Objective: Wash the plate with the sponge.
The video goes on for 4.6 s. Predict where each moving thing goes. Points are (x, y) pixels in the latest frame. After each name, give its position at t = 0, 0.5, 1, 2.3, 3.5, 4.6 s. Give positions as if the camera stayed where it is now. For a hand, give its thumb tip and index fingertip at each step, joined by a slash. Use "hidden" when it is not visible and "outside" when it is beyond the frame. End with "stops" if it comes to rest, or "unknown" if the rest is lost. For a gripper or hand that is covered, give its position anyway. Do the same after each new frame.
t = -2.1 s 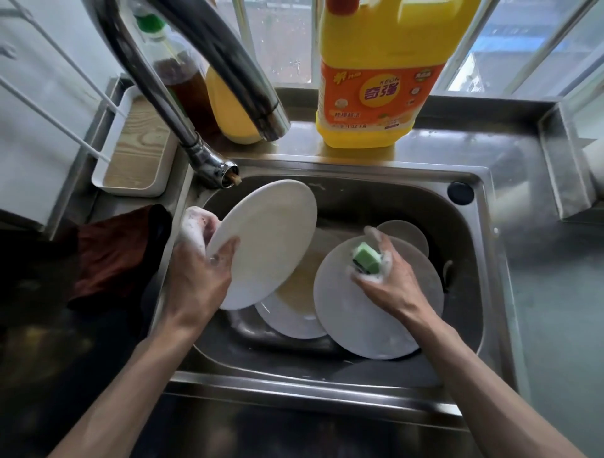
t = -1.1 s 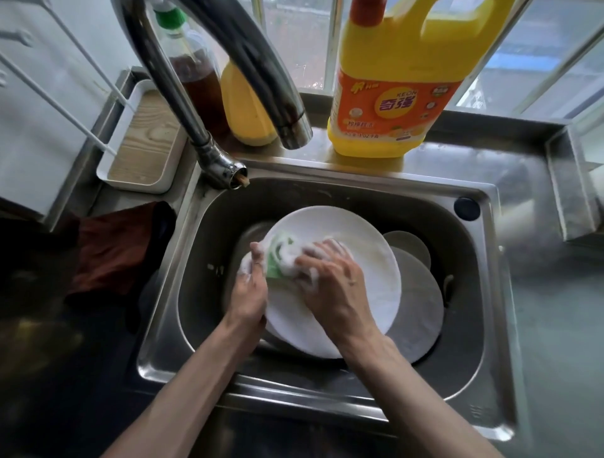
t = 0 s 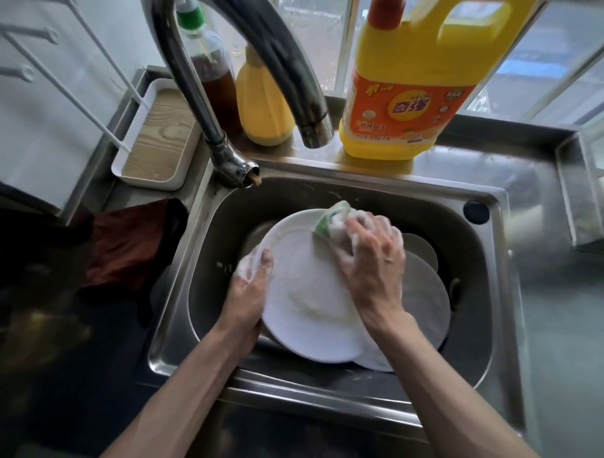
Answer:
white plate: (321, 285) (324, 283) (331, 289) (339, 292) (323, 300) (320, 284)
green sponge: (335, 224) (294, 253) (293, 244) (296, 236) (311, 236) (281, 245)
left hand: (272, 252)/(282, 247) (270, 240)/(288, 241) (263, 241)/(293, 250) (287, 259)/(293, 251) (301, 280)/(295, 263) (288, 269)/(275, 263)
right hand: (335, 236)/(345, 230) (306, 269)/(311, 265) (302, 256)/(306, 248) (299, 246)/(308, 247) (315, 256)/(315, 227) (286, 253)/(295, 247)

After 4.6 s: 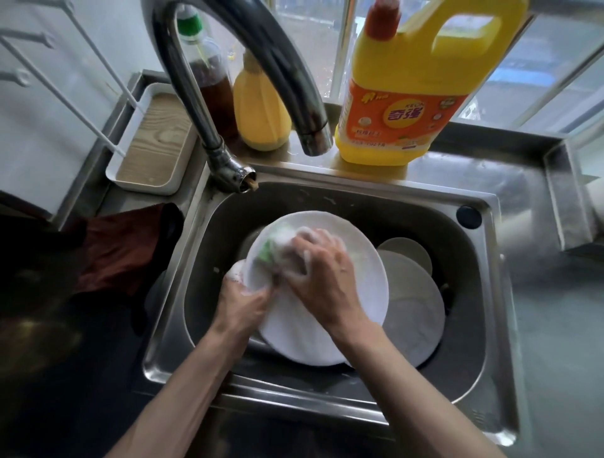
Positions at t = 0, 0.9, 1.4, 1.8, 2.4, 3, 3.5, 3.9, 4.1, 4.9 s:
white plate: (316, 288) (319, 293) (313, 297) (303, 276) (322, 277) (310, 276) (309, 269) (313, 274) (320, 276) (314, 290)
green sponge: (277, 249) (316, 233) (307, 236) (340, 233) (284, 239) (316, 233) (324, 229) (330, 225) (300, 239) (334, 243)
left hand: (285, 274)/(271, 268) (287, 275)/(276, 269) (282, 283)/(269, 274) (269, 276)/(259, 264) (294, 269)/(289, 250) (287, 270)/(274, 250) (284, 265)/(272, 244) (287, 271)/(274, 247) (296, 283)/(280, 254) (291, 290)/(274, 262)
right hand: (282, 257)/(291, 251) (319, 250)/(324, 241) (307, 247)/(318, 246) (327, 247)/(351, 230) (278, 258)/(292, 239) (313, 246)/(323, 237) (325, 239)/(333, 230) (330, 236)/(343, 229) (298, 250)/(313, 237) (319, 254)/(332, 227)

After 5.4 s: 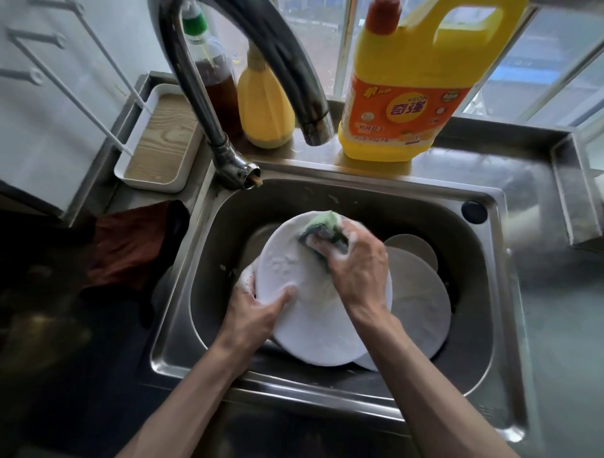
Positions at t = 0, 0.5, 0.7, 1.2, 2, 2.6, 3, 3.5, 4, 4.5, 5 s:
white plate: (323, 288) (328, 279) (325, 283) (307, 266) (313, 260) (304, 266) (322, 272) (320, 274) (322, 278) (308, 271) (308, 271)
green sponge: (324, 233) (293, 239) (318, 226) (355, 238) (299, 242) (354, 225) (291, 230) (338, 219) (307, 223) (347, 230) (328, 229)
left hand: (297, 287)/(281, 261) (300, 280)/(289, 257) (298, 280)/(282, 257) (287, 285)/(269, 259) (292, 270)/(288, 245) (281, 274)/(265, 251) (300, 277)/(289, 257) (295, 282)/(275, 254) (299, 270)/(291, 251) (281, 275)/(270, 258) (286, 280)/(271, 263)
right hand: (308, 235)/(327, 227) (284, 238)/(299, 229) (307, 220)/(326, 220) (344, 226)/(364, 224) (290, 253)/(303, 215) (351, 240)/(358, 235) (287, 240)/(298, 239) (330, 235)/(340, 227) (303, 238)/(305, 230) (344, 240)/(353, 238) (323, 237)/(332, 235)

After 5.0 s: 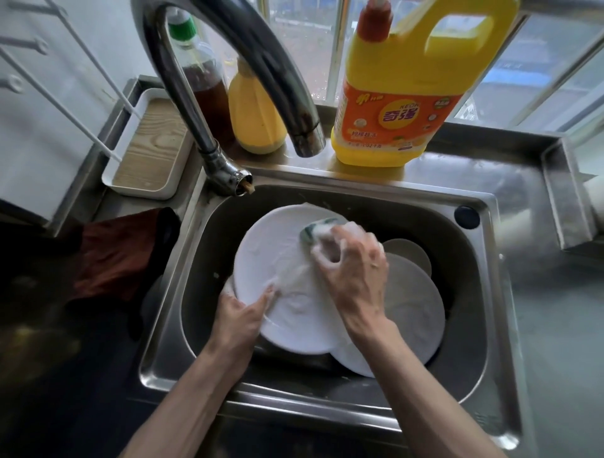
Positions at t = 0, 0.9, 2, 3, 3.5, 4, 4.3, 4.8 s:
white plate: (302, 278) (304, 267) (305, 272) (302, 280) (306, 287) (320, 292) (296, 273) (320, 298)
green sponge: (322, 235) (292, 263) (334, 250) (326, 241) (309, 247) (278, 249) (339, 222) (310, 222)
left hand: (280, 287)/(264, 270) (269, 258)/(267, 251) (259, 261)/(264, 251) (252, 270)/(260, 262) (255, 268)/(265, 263) (268, 269)/(280, 261) (261, 276)/(253, 256) (293, 280)/(292, 258)
right hand: (317, 243)/(326, 241) (293, 279)/(305, 273) (352, 233)/(351, 217) (324, 253)/(337, 250) (307, 266)/(314, 248) (277, 267)/(282, 247) (333, 235)/(346, 224) (308, 245)/(312, 216)

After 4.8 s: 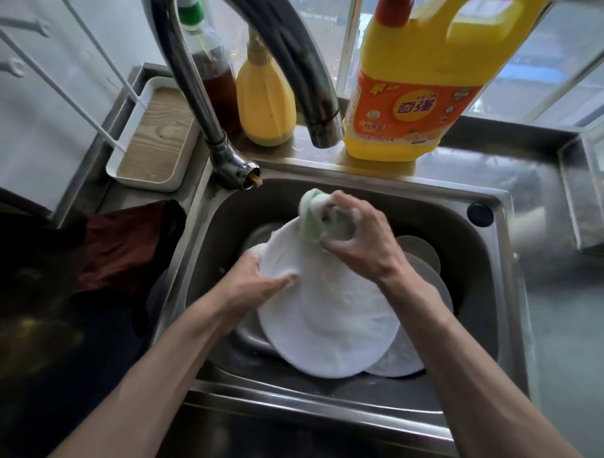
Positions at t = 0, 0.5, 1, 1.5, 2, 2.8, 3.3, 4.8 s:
white plate: (327, 295) (305, 262) (329, 298) (299, 273) (315, 285) (304, 279) (322, 288) (293, 267)
green sponge: (319, 217) (362, 236) (293, 231) (347, 238) (304, 228) (347, 237) (314, 222) (342, 249)
left hand: (301, 277)/(299, 253) (276, 263)/(266, 247) (299, 291)/(294, 271) (278, 287)/(265, 270) (289, 292)/(282, 278) (283, 285)/(267, 260) (301, 294)/(287, 275) (253, 264)/(254, 257)
right hand: (316, 241)/(321, 211) (349, 242)/(364, 234) (295, 249)/(301, 229) (340, 254)/(347, 240) (298, 237)/(315, 219) (337, 254)/(353, 233) (306, 230)/(328, 221) (332, 242)/(354, 233)

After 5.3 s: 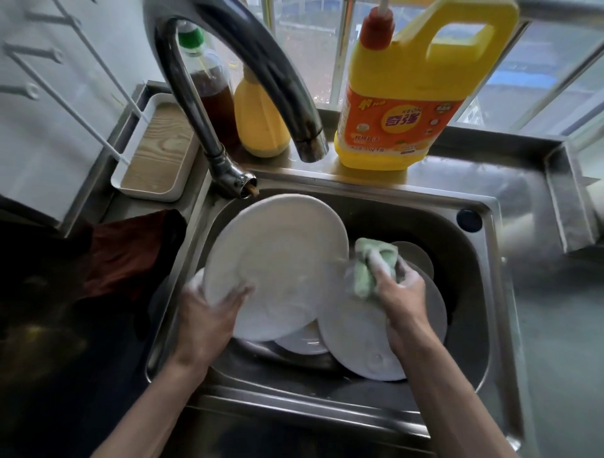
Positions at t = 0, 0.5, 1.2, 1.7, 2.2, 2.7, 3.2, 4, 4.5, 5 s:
white plate: (276, 266) (295, 299) (310, 301) (307, 303) (299, 273) (306, 301) (312, 302) (311, 303) (295, 277) (309, 299)
green sponge: (373, 265) (349, 274) (366, 259) (300, 230) (354, 233) (309, 232) (345, 243) (340, 236) (348, 235) (299, 231)
left hand: (253, 283)/(238, 267) (277, 308)/(289, 289) (300, 306)/(273, 271) (300, 298)/(276, 255) (287, 295)/(271, 254) (297, 295)/(286, 268) (298, 293)/(281, 258) (301, 305)/(287, 267) (286, 283)/(275, 256) (296, 290)/(287, 253)
right hand: (370, 253)/(370, 254) (342, 262)/(331, 257) (368, 245)/(360, 251) (288, 223)/(294, 196) (350, 218)/(340, 236) (304, 224)/(308, 228) (342, 232)/(338, 243) (336, 225)/(330, 237) (348, 224)/(338, 231) (294, 226)/(304, 217)

